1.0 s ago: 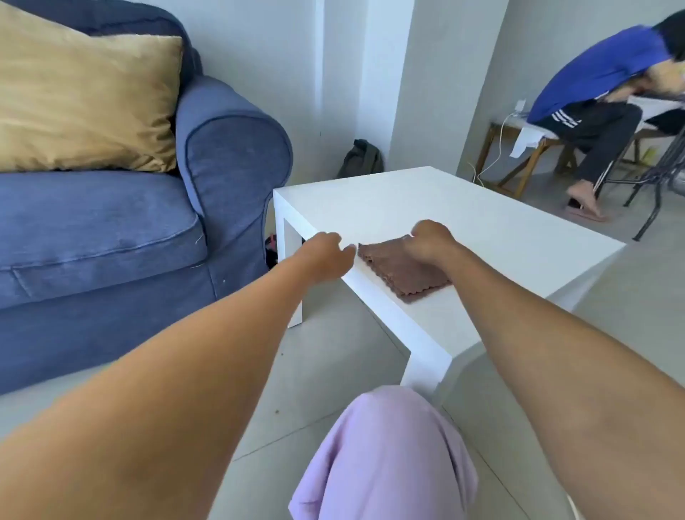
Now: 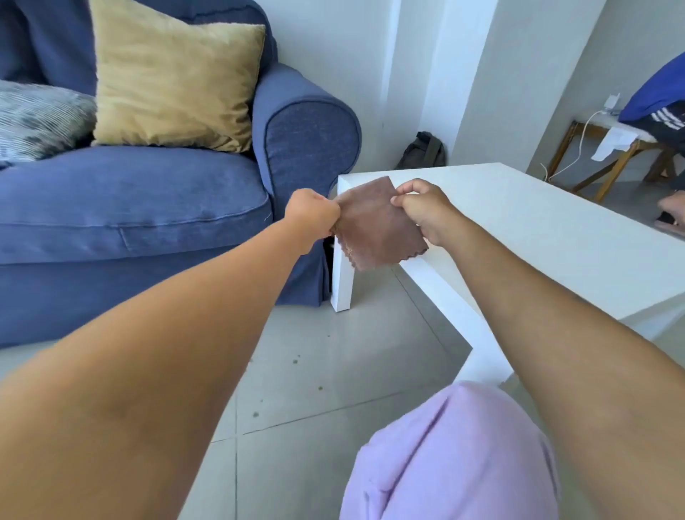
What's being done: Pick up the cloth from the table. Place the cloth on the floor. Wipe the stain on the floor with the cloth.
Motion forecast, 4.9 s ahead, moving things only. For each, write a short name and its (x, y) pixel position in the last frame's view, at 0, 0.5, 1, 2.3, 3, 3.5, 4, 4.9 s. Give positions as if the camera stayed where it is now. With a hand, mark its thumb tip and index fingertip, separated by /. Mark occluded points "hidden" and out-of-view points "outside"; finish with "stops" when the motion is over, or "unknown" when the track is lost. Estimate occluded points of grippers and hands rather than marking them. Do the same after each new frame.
brown cloth: (377, 225) (198, 332) (179, 429) (89, 398) (104, 385) (239, 432) (327, 352) (260, 320)
left hand: (331, 215)/(332, 211) (152, 338)/(146, 335) (139, 437)/(141, 431) (85, 429)/(60, 421) (82, 432)/(61, 423) (95, 426)/(77, 414) (180, 390)/(163, 378) (179, 392)/(162, 379)
right hand: (392, 200)/(392, 197) (210, 311)/(207, 307) (195, 410)/(193, 407) (68, 412)/(62, 404) (78, 395)/(78, 377) (222, 439)/(230, 418) (315, 342)/(331, 334) (245, 316)/(255, 305)

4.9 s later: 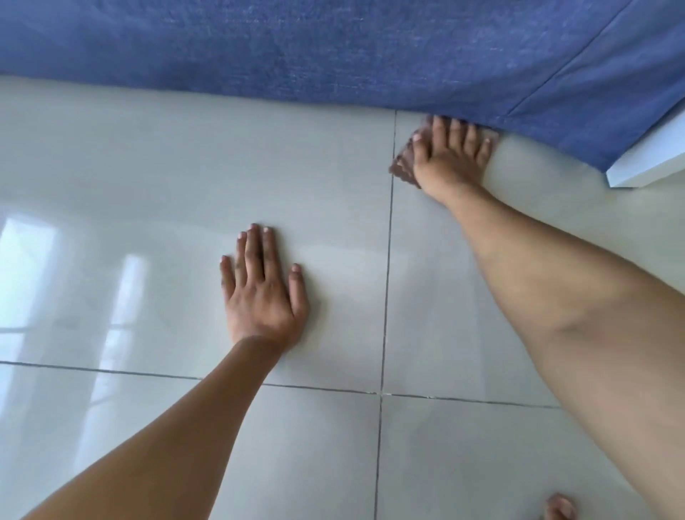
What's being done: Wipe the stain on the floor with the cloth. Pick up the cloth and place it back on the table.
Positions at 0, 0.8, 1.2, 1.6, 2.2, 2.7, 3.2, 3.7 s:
brown cloth: (445, 153) (479, 180) (356, 311) (351, 382) (369, 426) hidden hidden hidden
left hand: (292, 266)/(261, 227) (284, 265)/(261, 227) (285, 265)/(263, 228) (326, 338)/(331, 315) (309, 426)/(301, 380) unknown
right hand: (422, 137)/(441, 114) (452, 169)/(475, 144) (320, 314)/(334, 274) (384, 354)/(386, 319) (428, 413)/(393, 394) unknown

